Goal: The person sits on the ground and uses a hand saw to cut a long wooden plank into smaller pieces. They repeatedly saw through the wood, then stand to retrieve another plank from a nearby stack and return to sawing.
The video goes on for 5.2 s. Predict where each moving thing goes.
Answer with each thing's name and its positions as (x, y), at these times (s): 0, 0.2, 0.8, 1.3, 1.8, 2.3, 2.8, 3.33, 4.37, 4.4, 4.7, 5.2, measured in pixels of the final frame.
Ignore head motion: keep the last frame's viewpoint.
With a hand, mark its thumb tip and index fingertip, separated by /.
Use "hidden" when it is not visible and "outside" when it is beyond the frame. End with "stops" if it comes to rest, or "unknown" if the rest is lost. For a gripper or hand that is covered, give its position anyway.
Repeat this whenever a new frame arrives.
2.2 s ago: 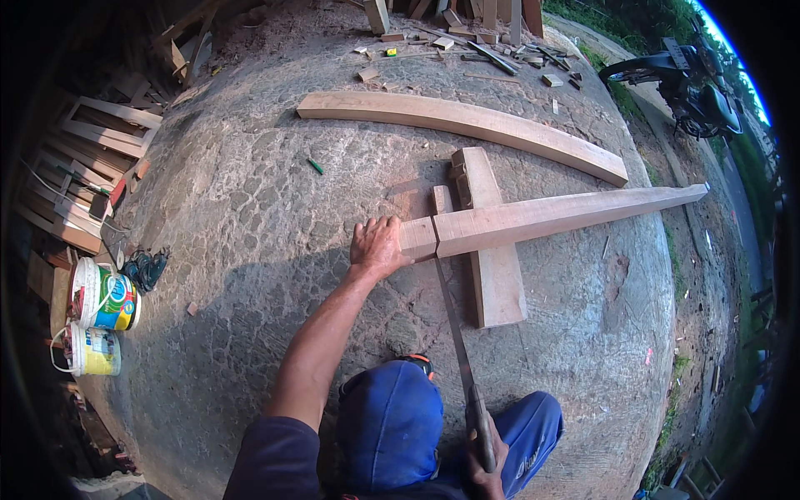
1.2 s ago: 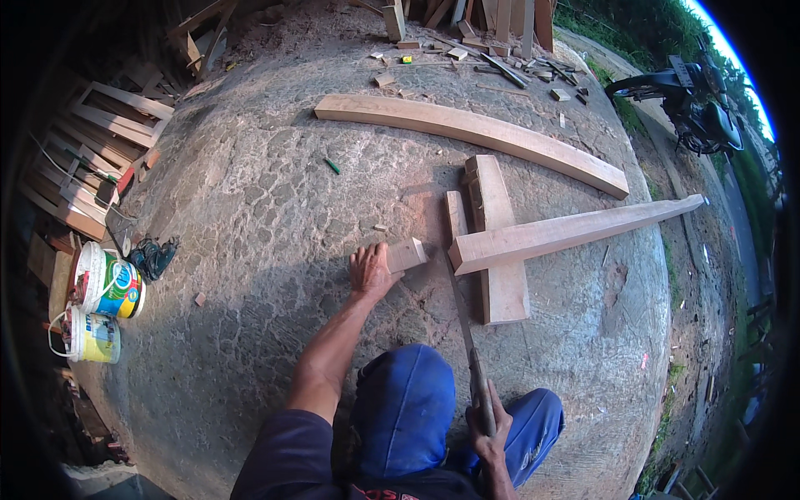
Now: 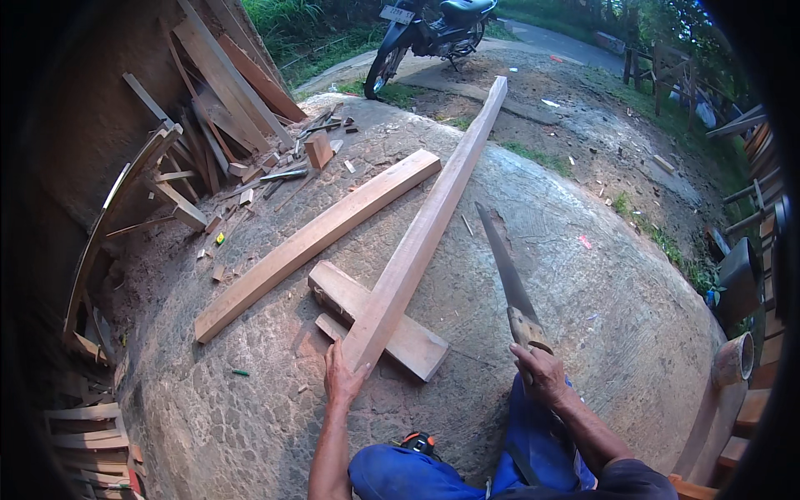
hand saw with wooden handle: (512, 285) (499, 296) (489, 336) stops
left hand: (368, 369)/(337, 341) (361, 363)/(335, 340) (425, 494)/(421, 459) outside/(415, 496) outside (685, 337)/(670, 325) (708, 188)/(679, 217) (708, 143)/(697, 155) (686, 126)/(683, 129) (687, 125)/(684, 129) (705, 108)/(702, 111) (719, 118)/(716, 120)
right hand: (518, 365)/(513, 347) (507, 371)/(495, 355) (486, 425)/(472, 408) (486, 404)/(484, 379) unknown

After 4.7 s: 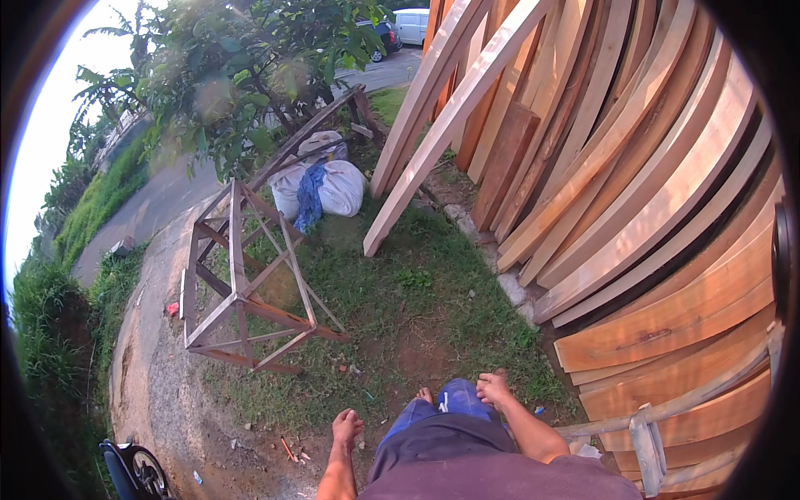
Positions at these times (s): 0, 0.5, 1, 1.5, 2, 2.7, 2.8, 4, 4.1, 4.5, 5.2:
long pale grey wooden beam: (448, 122) (448, 122) (486, 84) (468, 97) (465, 138) (469, 173) (464, 174) (378, 454) (368, 476) outside outside
left hand: (352, 412)/(352, 410) (379, 331)/(376, 334) (379, 307)/(378, 313) (359, 304)/(360, 308) (389, 206)/(406, 222) (404, 234)/(417, 228) (403, 237)/(416, 230) outside/(384, 492) outside outside unknown
right hand: (477, 381)/(479, 374) (479, 182)/(484, 192) (475, 81)/(493, 85) (480, 90)/(489, 82) (519, 92)/(504, 84) (505, 79)/(495, 80) (502, 75)/(493, 75) (269, 262)/(310, 313) (238, 314)/(279, 354) (189, 476)/outside outside

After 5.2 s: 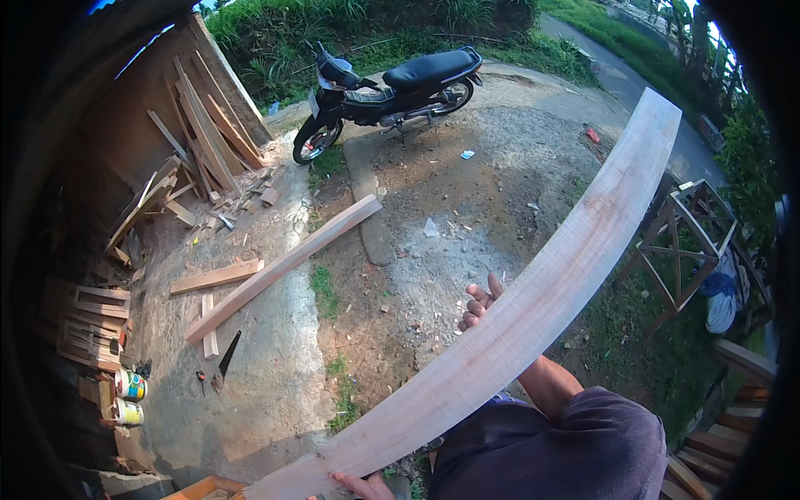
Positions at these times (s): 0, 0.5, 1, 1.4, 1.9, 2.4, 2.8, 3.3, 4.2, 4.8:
hand saw with wooden handle: (226, 361) (226, 361) (226, 361) (226, 361) (226, 361) (226, 361) (228, 362) (230, 363) (239, 366) (250, 362)
long pale grey wooden beam: (506, 340) (373, 341) (268, 386) (244, 361) (242, 343) (264, 317) (270, 306) (245, 318) (234, 322) (247, 309)
left hand: (325, 468)/(336, 446) (243, 462)/(253, 452) (207, 441)/(219, 442) (178, 408)/(190, 412) (191, 362)/(200, 372) (222, 330)/(229, 335) (230, 318)/(239, 324) (210, 359)/(211, 366) (182, 373)/(176, 361) (190, 356)/(183, 346)
right hand: (494, 280)/(472, 290) (352, 306)/(327, 308) (289, 330)/(277, 332) (263, 329)/(255, 326) (271, 313)/(267, 316) (280, 286)/(290, 292) (272, 283)/(292, 287) (256, 316)/(269, 316) (212, 385)/(221, 382) (230, 379)/(243, 378)

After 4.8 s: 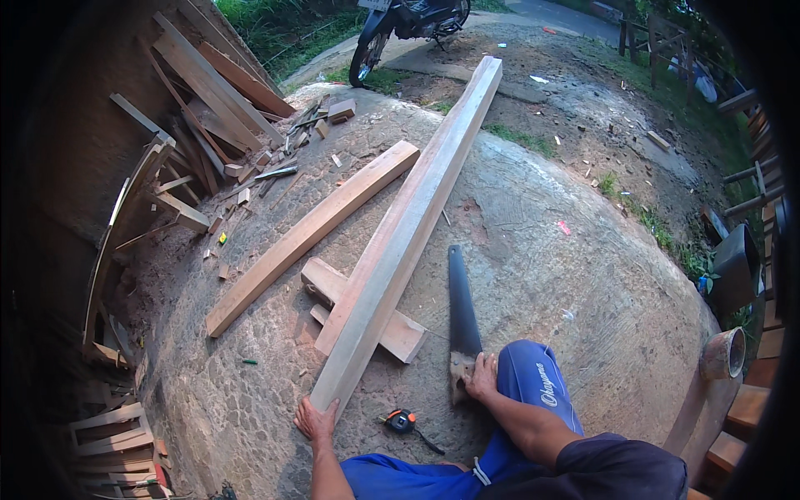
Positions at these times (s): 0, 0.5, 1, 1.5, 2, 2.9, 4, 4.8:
hand saw with wooden handle: (462, 327) (464, 327) (466, 327) (456, 326) (397, 362) (398, 401) (370, 392) (356, 390)
long pale grey wooden beam: (409, 237) (410, 234) (408, 248) (405, 257) (403, 260) (406, 255) (411, 261) (407, 251)
left hand: (338, 404)/(307, 397) (341, 396)/(313, 392) (349, 388)/(320, 381) (348, 388)/(318, 368) (352, 375)/(328, 356) (344, 379)/(327, 352) (358, 410)/(334, 396) (350, 395)/(321, 382)

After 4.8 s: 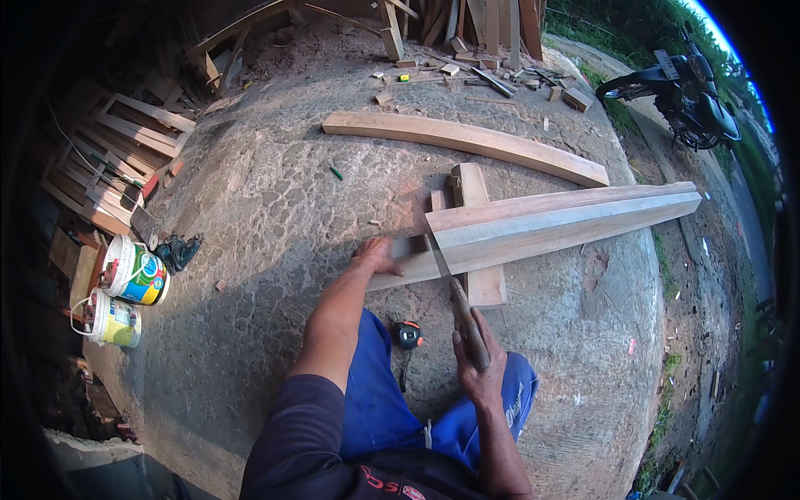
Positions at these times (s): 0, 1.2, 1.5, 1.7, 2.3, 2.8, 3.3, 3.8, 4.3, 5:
hand saw with wooden handle: (450, 278) (436, 297) (448, 343) (431, 288) (421, 250) (421, 247) (451, 350) (447, 348) (442, 340) (432, 328)
long pale grey wooden beam: (535, 234) (526, 242) (526, 238) (526, 238) (523, 241) (523, 240) (519, 242) (519, 242) (520, 241) (536, 235)
right hand: (456, 333)/(475, 305) (442, 366)/(463, 336) (454, 415)/(478, 387) (437, 351)/(458, 323) (430, 302)/(448, 278) (431, 310)/(447, 288) (456, 420)/(479, 397) (449, 406)/(470, 381) (442, 402)/(463, 376) (430, 389)/(454, 361)

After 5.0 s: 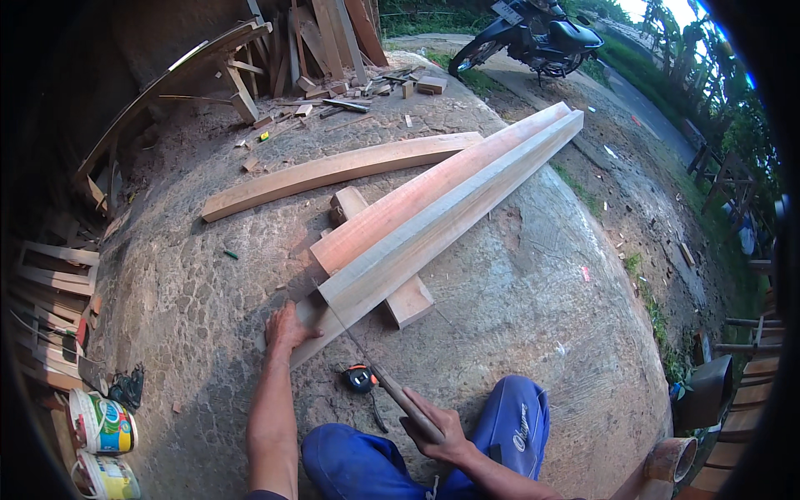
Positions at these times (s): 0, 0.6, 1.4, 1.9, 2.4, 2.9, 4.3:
hand saw with wooden handle: (369, 362) (335, 307) (402, 391) (396, 378) (387, 373) (372, 366) (318, 294)
long pale grey wooden beam: (435, 225) (424, 239) stops
right hand: (401, 421)/(406, 383) (370, 357)/(373, 323) (426, 433)/(433, 399) (440, 442)/(443, 412) (428, 436)/(430, 401) (414, 433)/(413, 396) (336, 329)/(337, 296)

